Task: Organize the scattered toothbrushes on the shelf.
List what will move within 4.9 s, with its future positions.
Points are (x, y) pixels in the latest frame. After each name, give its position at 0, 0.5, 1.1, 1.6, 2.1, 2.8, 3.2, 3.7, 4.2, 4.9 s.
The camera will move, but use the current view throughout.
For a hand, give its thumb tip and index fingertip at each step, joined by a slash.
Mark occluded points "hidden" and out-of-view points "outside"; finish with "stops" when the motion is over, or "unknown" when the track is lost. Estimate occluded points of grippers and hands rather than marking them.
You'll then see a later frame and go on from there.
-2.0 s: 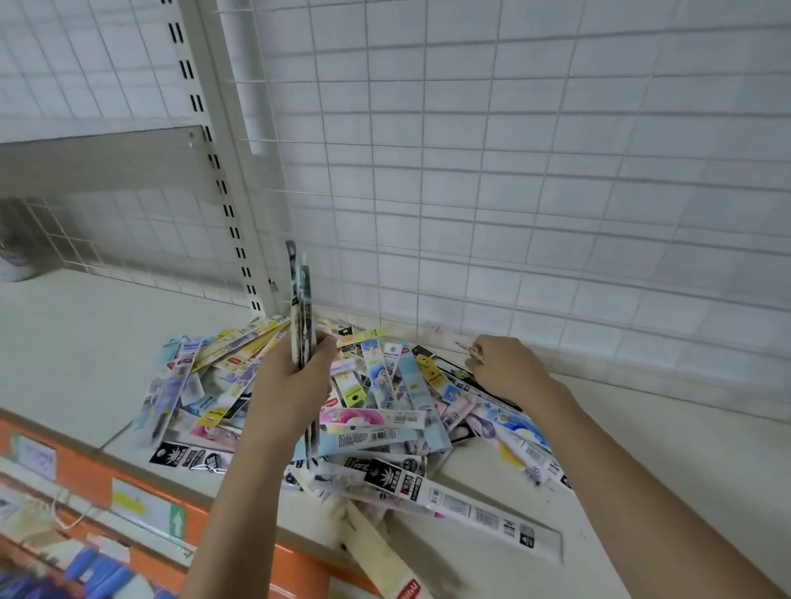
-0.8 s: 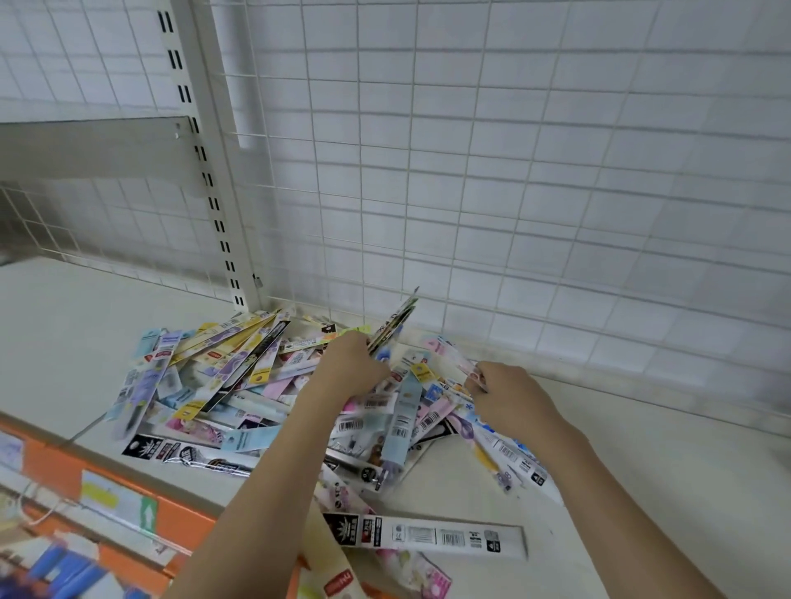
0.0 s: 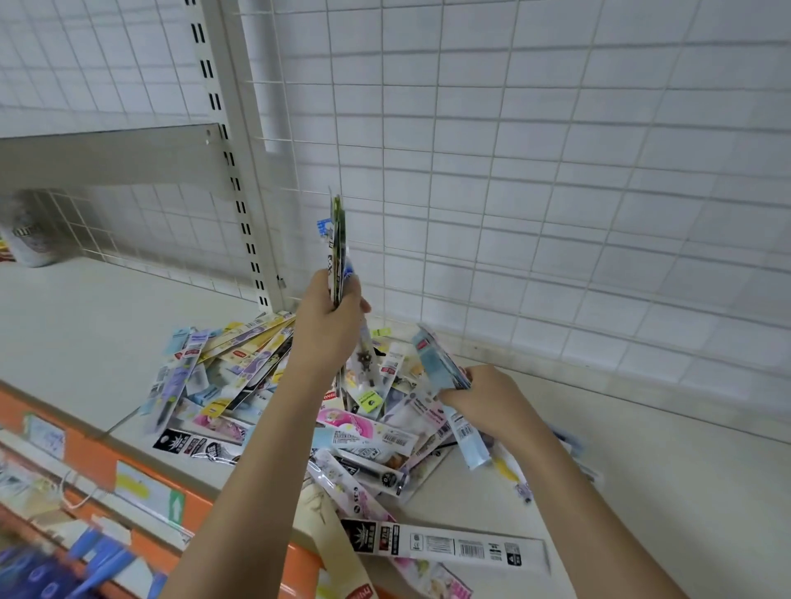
bunch of mixed packaged toothbrushes: (337, 278) (364, 330) (258, 474) (313, 462) (236, 476) (279, 444) (350, 443) (312, 446) (244, 436) (344, 423)
bunch of blue and pink packaged toothbrushes: (447, 377) (486, 399) (425, 509) (519, 469) (447, 476) (522, 447) (574, 455) (526, 449) (430, 448) (507, 405)
left hand: (349, 268)/(355, 281) (390, 338)/(370, 367) (268, 486)/(253, 527) (346, 496)/(302, 522) (299, 480)/(284, 516) (353, 435)/(354, 452) (405, 438)/(392, 449) (336, 431)/(343, 439) (292, 434)/(282, 457) (354, 442)/(331, 483)
right hand: (440, 393)/(449, 401) (463, 408)/(492, 439) (417, 560)/(431, 507) (514, 486)/(525, 488) (441, 489)/(468, 517) (509, 467)/(511, 477) (562, 494)/(577, 476) (526, 469)/(523, 463) (433, 462)/(443, 452) (496, 429)/(520, 444)

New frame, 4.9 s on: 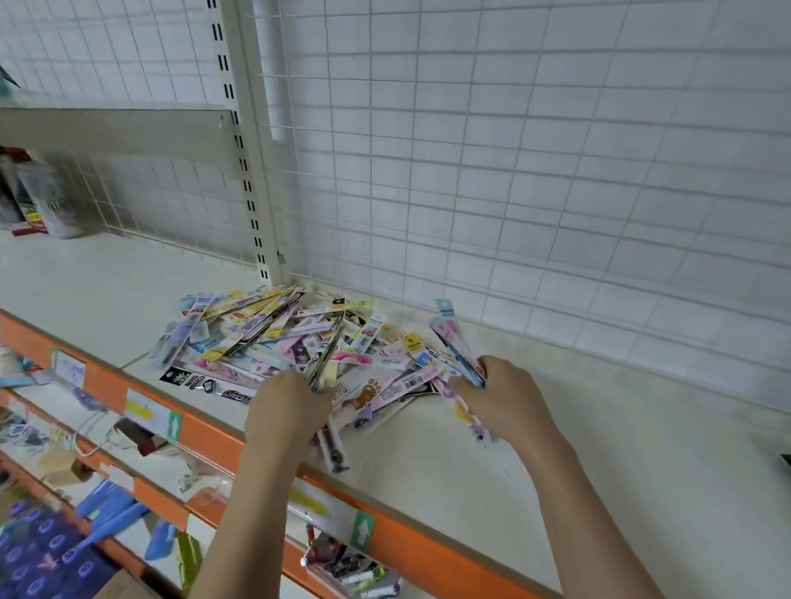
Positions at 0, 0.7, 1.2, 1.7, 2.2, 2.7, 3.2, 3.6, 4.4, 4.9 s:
bunch of mixed packaged toothbrushes: (320, 364) (346, 321) (360, 327) (351, 324) (343, 339) (349, 338) (355, 344) (312, 319) (336, 313) (341, 316)
bunch of blue and pink packaged toothbrushes: (462, 358) (465, 359) (463, 360) (460, 364) (464, 363) (472, 364) (476, 374) (471, 364) (515, 355) (447, 367)
left hand: (328, 383)/(304, 409) (362, 335)/(339, 357) (370, 348)/(347, 371) (351, 360)/(352, 369) (364, 362)/(351, 378) (369, 359)/(332, 364) (341, 370)/(326, 376) (315, 331)/(313, 347) (343, 334)/(330, 344) (339, 349)/(321, 352)
right hand: (451, 378)/(471, 392) (466, 374)/(471, 390) (468, 376)/(474, 388) (464, 381)/(471, 387) (469, 381)/(480, 396) (471, 380)/(476, 394) (473, 393)/(473, 398) (478, 383)/(481, 395) (525, 368)/(533, 375) (438, 389)/(463, 389)

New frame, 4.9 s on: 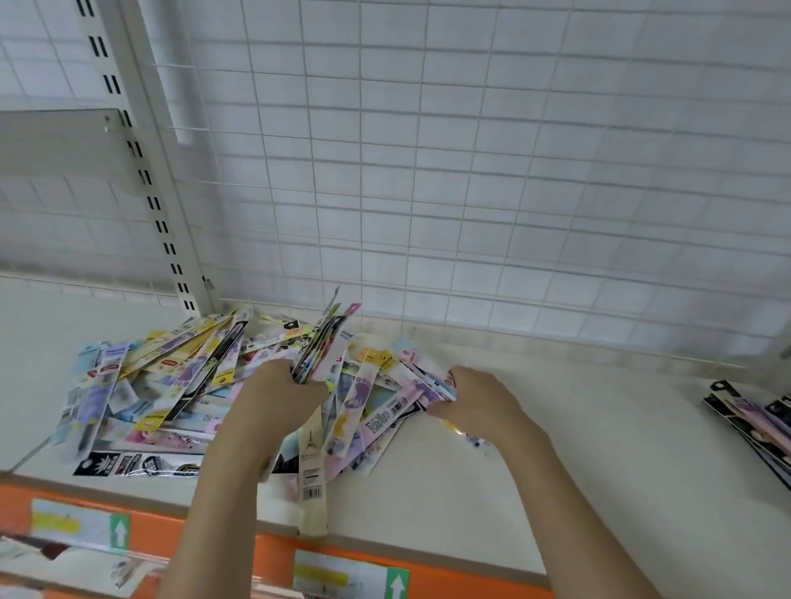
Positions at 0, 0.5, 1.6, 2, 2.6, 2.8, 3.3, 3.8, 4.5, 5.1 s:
bunch of mixed packaged toothbrushes: (315, 350) (376, 352) (591, 374) (600, 383) outside outside outside outside outside outside
bunch of blue and pink packaged toothbrushes: (433, 380) (490, 372) (740, 398) outside outside outside outside outside outside hidden
left hand: (317, 387)/(301, 397) (360, 388)/(348, 397) (627, 401)/(628, 401) (626, 419)/(621, 427) outside outside outside outside (622, 428)/(595, 401) (334, 418)/(336, 415)
right hand: (426, 404)/(453, 401) (487, 380)/(507, 393) (657, 422)/(670, 429) (775, 381)/outside outside outside outside outside (738, 418)/(710, 403) (486, 425)/(477, 425)

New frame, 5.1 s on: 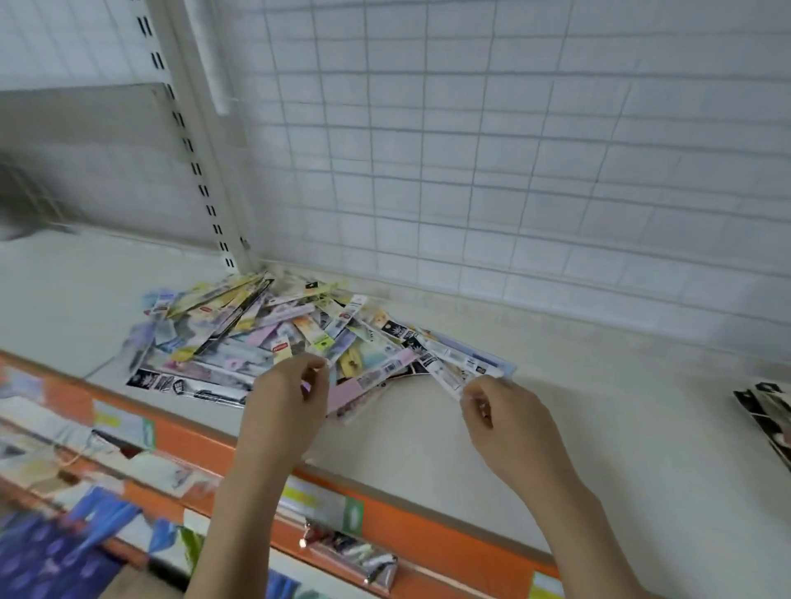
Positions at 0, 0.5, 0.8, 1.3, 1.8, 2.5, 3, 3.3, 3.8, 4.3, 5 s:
bunch of white and purple packaged toothbrushes: hidden hidden hidden hidden (342, 317) (339, 252) (343, 254) (359, 283) (383, 310) (336, 290) (346, 324)
bunch of black and pastel packaged toothbrushes: (445, 375) (440, 373) (454, 334) (438, 326) (477, 317) (474, 324) (486, 329) (481, 335) (509, 355) (454, 333) (426, 343)
left hand: (322, 366)/(327, 365) (299, 329)/(306, 337) (292, 325)/(299, 328) (278, 313)/(285, 317) (346, 313)/(334, 303) (331, 252)/(338, 259) (336, 272)/(350, 281) (357, 301)/(350, 314) (385, 325)/(363, 332) (330, 313)/(318, 314) (359, 331)/(333, 332)
right hand: (467, 390)/(462, 390) (446, 384)/(459, 375) (471, 345)/(474, 341) (457, 334)/(464, 354) (460, 334)/(487, 342) (459, 342)/(481, 339) (507, 349)/(511, 358) (486, 345)/(503, 376) (514, 358)/(520, 385) (447, 343)/(453, 351) (426, 348)/(426, 365)

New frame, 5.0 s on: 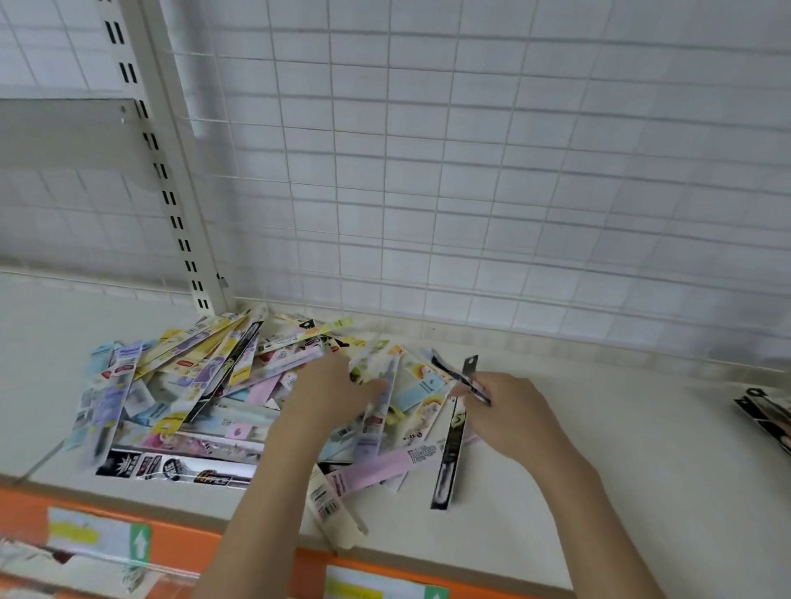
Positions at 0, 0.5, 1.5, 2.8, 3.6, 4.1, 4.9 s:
bunch of white and purple packaged toothbrushes: (367, 368) (380, 376) (293, 344) (293, 366) (305, 365) (287, 372) (282, 380)
bunch of black and pastel packaged toothbrushes: (465, 383) (511, 380) (415, 428) (473, 376) (513, 354) (471, 364) (460, 370)
left hand: (385, 375)/(351, 379) (377, 371)/(363, 383) (308, 367)/(309, 382) (302, 373)/(288, 398) (314, 372)/(297, 404) (293, 381)/(280, 407) (288, 385)/(279, 410)
right hand: (464, 389)/(465, 407) (496, 389)/(509, 378) (410, 467)/(409, 437) (450, 405)/(488, 403) (486, 339)/(514, 389) (444, 369)/(455, 390) (443, 379)/(467, 390)

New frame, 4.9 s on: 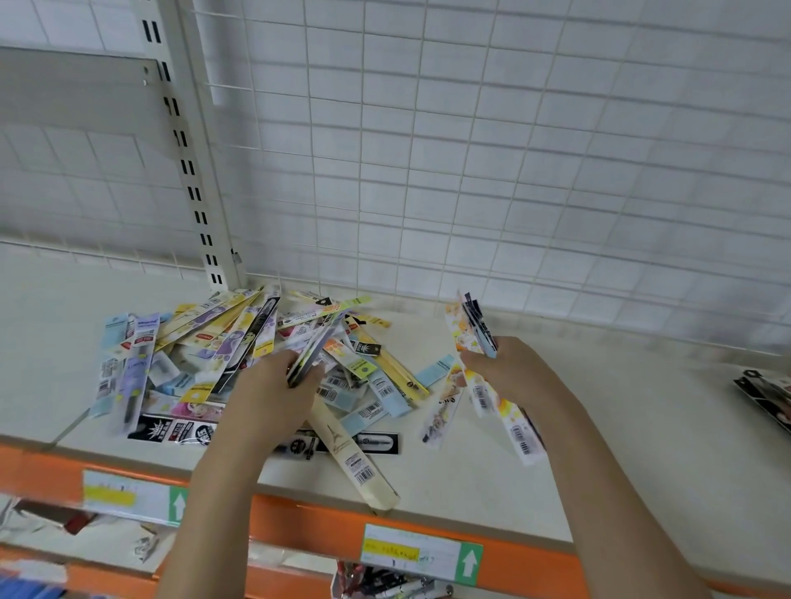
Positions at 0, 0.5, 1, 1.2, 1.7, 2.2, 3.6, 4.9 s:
bunch of white and purple packaged toothbrushes: (311, 352) (311, 354) (320, 347) (314, 349) (319, 368) (296, 339) (377, 332) (634, 310)
bunch of black and pastel packaged toothbrushes: (483, 346) (460, 361) (500, 308) (517, 296) (491, 314) (474, 306) (483, 330) (730, 360)
left hand: (318, 357)/(308, 381) (315, 358)/(301, 386) (327, 353)/(310, 379) (320, 354)/(305, 378) (344, 391)/(295, 395) (336, 373)/(296, 369) (384, 352)/(372, 364) (644, 322)/(638, 310)
right hand: (465, 355)/(492, 365) (455, 388)/(471, 391) (490, 327)/(490, 322) (493, 304)/(492, 302) (464, 322)/(473, 326) (465, 327)/(460, 326) (478, 351)/(479, 347) (692, 383)/(721, 388)

